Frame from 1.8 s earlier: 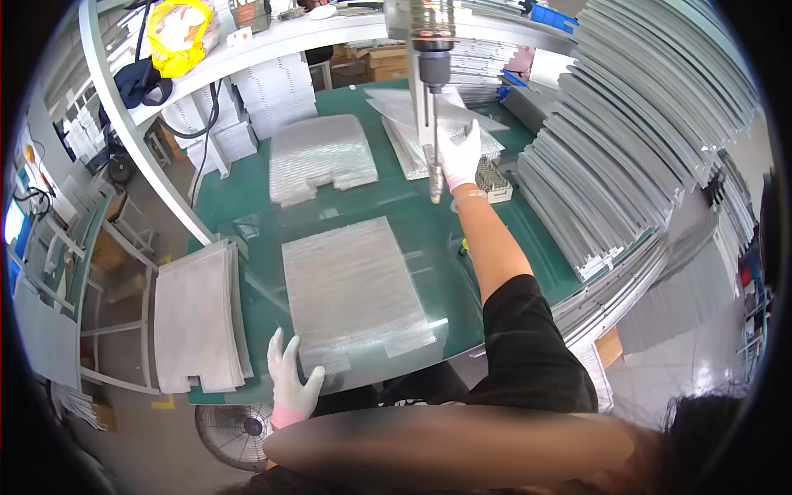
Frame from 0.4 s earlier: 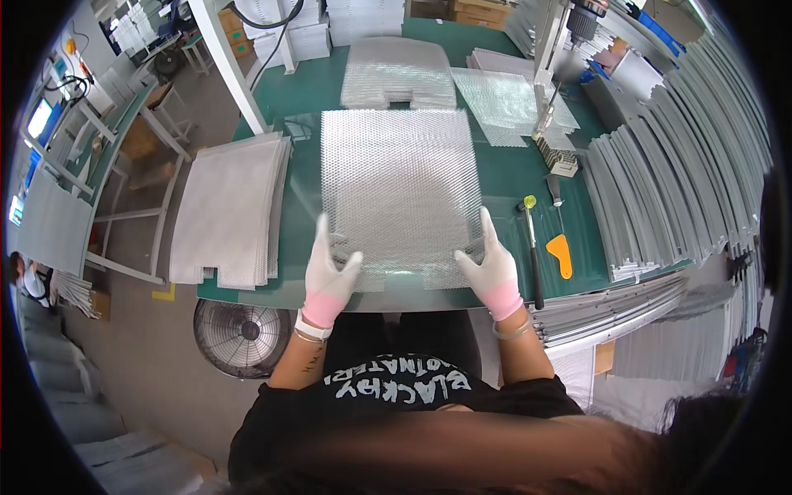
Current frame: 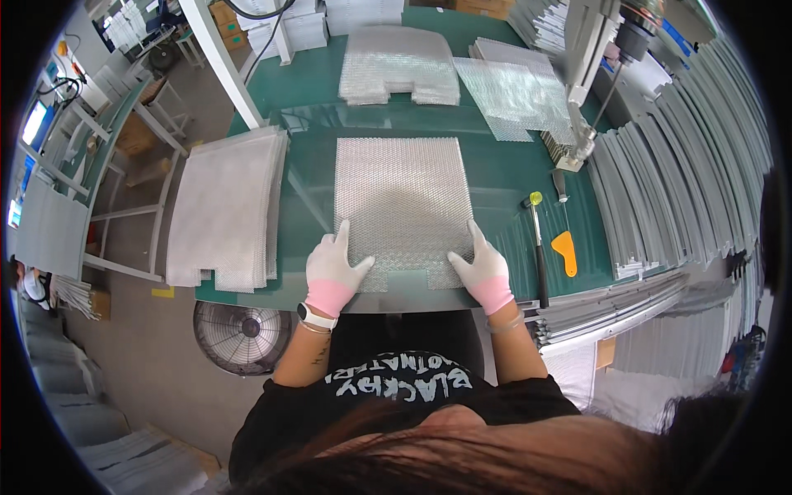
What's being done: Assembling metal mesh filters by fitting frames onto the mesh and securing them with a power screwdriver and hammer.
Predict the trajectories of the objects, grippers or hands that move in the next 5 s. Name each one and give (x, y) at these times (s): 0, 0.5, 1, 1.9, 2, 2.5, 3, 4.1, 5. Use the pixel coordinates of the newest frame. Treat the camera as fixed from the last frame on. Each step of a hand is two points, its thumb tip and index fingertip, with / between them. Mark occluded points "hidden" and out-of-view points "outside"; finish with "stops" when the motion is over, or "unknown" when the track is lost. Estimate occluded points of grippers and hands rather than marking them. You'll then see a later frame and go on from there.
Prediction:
shiny metal mesh sheet: (403, 210) (404, 209) (413, 228) (412, 229) (412, 233) (411, 239) (410, 239) (409, 240) (410, 220)
gray-green plastic latch: hidden hidden hidden (415, 330) (419, 327) (420, 333) (419, 334) (421, 334) (426, 318)
left hand: (370, 261)/(344, 222) (373, 260)/(344, 218) (380, 293)/(360, 259) (387, 298)/(397, 298) (388, 303)/(401, 302) (389, 315)/(400, 312) (386, 313)/(400, 314) (409, 322)/(414, 324) (429, 284)/(445, 245)
right hand: (453, 256)/(476, 220) (464, 253)/(474, 232) (573, 169)/(576, 162) (431, 322)/(426, 319) (435, 314)/(428, 312) (430, 319)/(426, 320) (432, 322)/(425, 322) (450, 307)/(439, 311) (430, 313)/(415, 320)

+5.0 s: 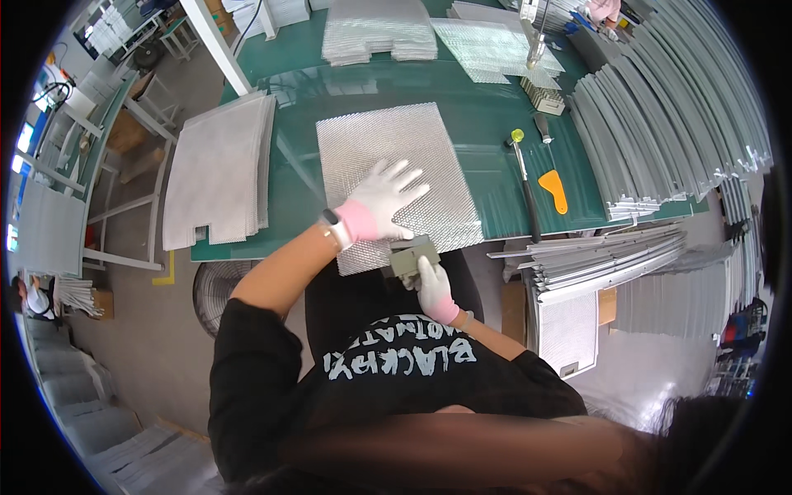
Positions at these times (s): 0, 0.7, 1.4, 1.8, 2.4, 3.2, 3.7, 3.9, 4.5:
shiny metal mesh sheet: (394, 167) (398, 206) (388, 156) (389, 160) (389, 160) (390, 182) (362, 128) stops
gray-green plastic latch: (413, 257) (446, 279) (415, 239) (397, 216) (397, 216) (367, 245) (358, 184) stops
aluminum frame strip: hidden hidden hidden (533, 263) (418, 346) (465, 293) (447, 270) stops
left hand: (415, 226)/(428, 186) (435, 266)/(444, 235) (413, 231)/(427, 205) (435, 301)/(437, 272) (204, 243)/(250, 249) (418, 253)/(434, 247) (416, 172)/(428, 173) (416, 167)/(428, 170) (421, 163)/(432, 170)
right hand: (419, 259)/(405, 269) (456, 257)/(450, 258) (488, 249)/(486, 256) (454, 266)/(453, 271) (669, 263)/(662, 258) (459, 231)/(457, 215) (446, 234)/(448, 205) (447, 235)/(447, 207) (448, 240)/(450, 210)

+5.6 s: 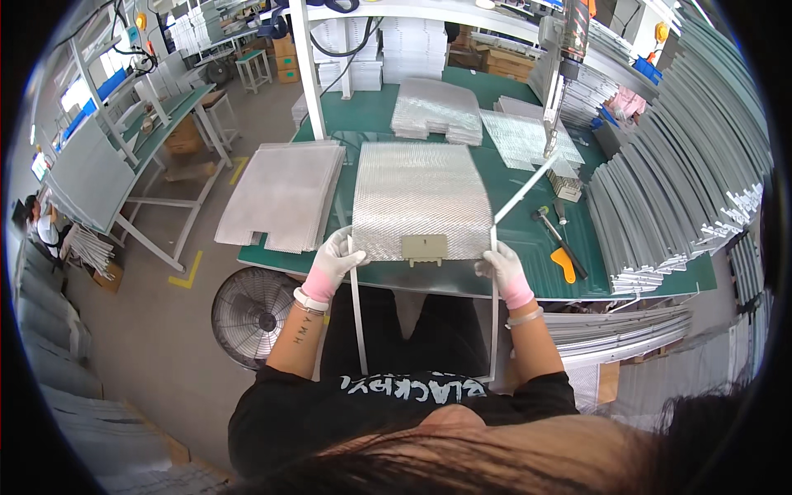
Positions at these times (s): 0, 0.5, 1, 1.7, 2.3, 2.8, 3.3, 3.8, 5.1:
shiny metal mesh sheet: (421, 200) (428, 189) (434, 55) (430, 138) (422, 209) (436, 255) (430, 327) stops
gray-green plastic latch: (424, 247) (432, 254) (426, 165) (424, 226) (419, 259) (418, 256) (418, 253) hidden (416, 254)
aluminum frame strip: (494, 322) (504, 315) (502, 249) (498, 235) (489, 251) (535, 216) (499, 275) (497, 275) (496, 270)
left hand: (364, 252)/(358, 226) (343, 251)/(343, 236) (343, 153)/(344, 136) (359, 201)/(361, 180) (353, 221)/(354, 208) (347, 241)/(359, 236) (351, 284)/(372, 274) (453, 265)/(463, 266) (367, 302)/(392, 277)
right hand: (486, 252)/(480, 247) (505, 263)/(495, 254) (515, 167)/(524, 187) (506, 203)/(507, 184) (490, 226)/(488, 214) (542, 221)/(532, 221) (545, 338)/(537, 322) (547, 316)/(536, 309) (543, 331)/(528, 317)

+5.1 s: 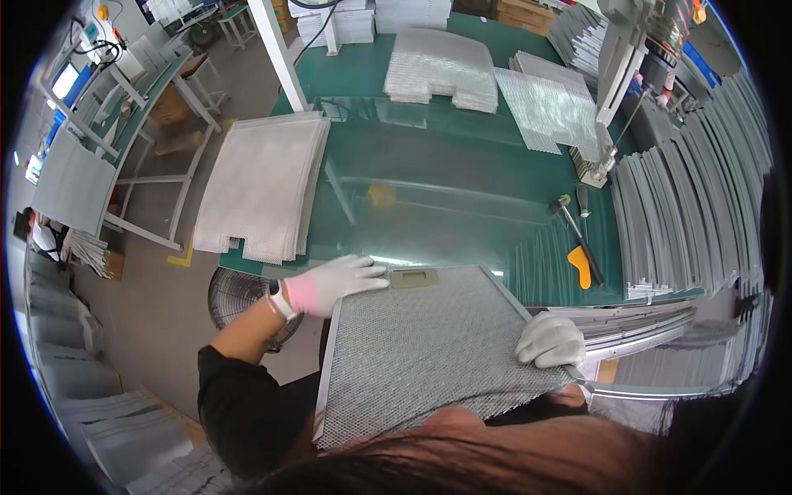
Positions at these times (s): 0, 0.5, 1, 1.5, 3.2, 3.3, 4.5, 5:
shiny metal mesh sheet: (427, 346) (429, 344) (418, 227) (422, 194) (422, 340) (422, 341) (423, 211) (419, 218)
aluminum frame strip: (507, 295) (508, 294) (508, 255) (509, 241) (504, 295) (504, 296) (509, 249) (510, 252)
left hand: (362, 310)/(388, 283) (352, 288)/(368, 268) (368, 267)/(360, 244) (369, 261)/(349, 235) (353, 293)/(362, 273) (353, 292)/(362, 273) (329, 214)/(330, 175) (305, 192)/(310, 179)
right hand: (548, 387)/(535, 364) (576, 393)/(542, 361) (564, 221)/(555, 225) (547, 160)/(543, 171) (548, 389)/(539, 363) (548, 388)/(540, 362) (563, 173)/(556, 189) (550, 192)/(614, 161)

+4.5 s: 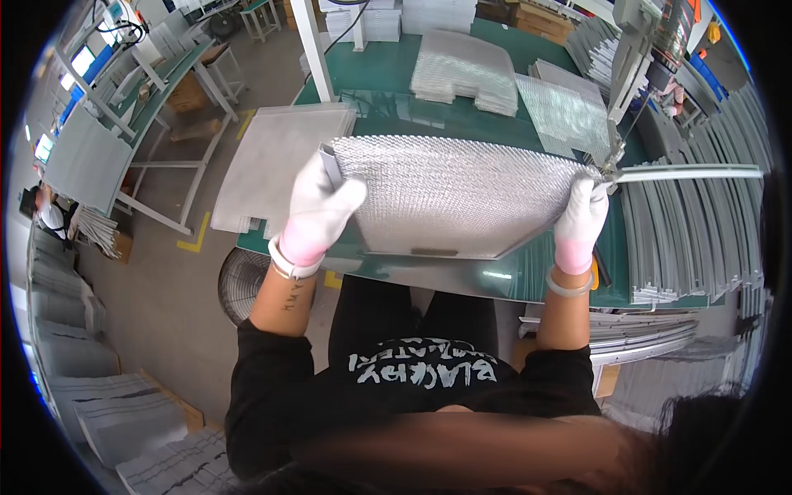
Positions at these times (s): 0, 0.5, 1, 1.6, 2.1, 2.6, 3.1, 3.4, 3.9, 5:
shiny metal mesh sheet: (452, 196) (449, 201) (448, 208) (432, 224) (432, 212) (427, 215) (462, 170) (437, 179) (451, 168) (450, 170)
gray-green plastic latch: (434, 252) (437, 251) (437, 261) (429, 272) (423, 270) (420, 271) (395, 229) (363, 165) (376, 146) (376, 150)
aluminum frame strip: (530, 235) (532, 237) (542, 234) (533, 256) (533, 248) (531, 251) (539, 218) (426, 143) (460, 130) (461, 131)
yellow-tipped hammer: (600, 264) (600, 264) (600, 264) (600, 264) (600, 264) (600, 264) (600, 264) (600, 240) (749, 277) (571, 246)
left hand: (362, 193)/(365, 157) (340, 170)/(346, 158) (343, 172)/(351, 159) (360, 177)/(350, 156) (369, 151)/(320, 127) (343, 150)/(327, 126) (372, 101)/(382, 64) (550, 210)/(573, 207) (566, 205)/(585, 153) (571, 210)/(575, 180)
right hand: (579, 169)/(572, 184) (568, 185)/(626, 160) (574, 188)/(558, 144) (494, 197)/(446, 162) (482, 177)/(425, 139) (479, 180)/(423, 142) (594, 226)/(600, 213) (592, 242)/(595, 234) (692, 286)/(720, 245) (566, 267)/(573, 240)

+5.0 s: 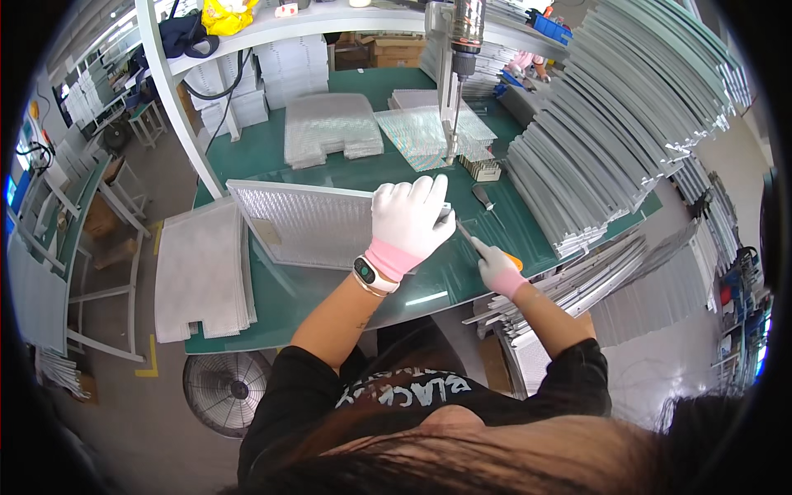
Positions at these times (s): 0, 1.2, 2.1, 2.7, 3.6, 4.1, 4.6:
shiny metal mesh sheet: (330, 225) (331, 217) (327, 215) (311, 249) (353, 327) (394, 338) (379, 351)
gray-green plastic latch: (266, 231) (271, 219) (273, 215) (299, 246) (328, 278) hidden hidden
aluminum frame strip: (328, 189) (328, 176) (325, 181) (301, 240) (410, 298) (392, 307) (378, 326)
orange power screwdriver with screw feeder: (465, 30) (470, 59) (457, 64) (488, 65) (481, 114) (468, 125) (449, 138)
left hand: (447, 213)/(439, 187) (449, 202)/(442, 194) (446, 215)/(443, 193) (409, 292)/(395, 289) (328, 286)/(313, 270) (375, 316)/(361, 314) (362, 332)/(348, 327)
right hand: (480, 261)/(475, 236) (503, 36)/(475, 22) (504, 78)/(453, 45) (506, 17)/(480, 13) (492, 72)/(448, 31) (482, 76)/(454, 64) (459, 92)/(445, 86)

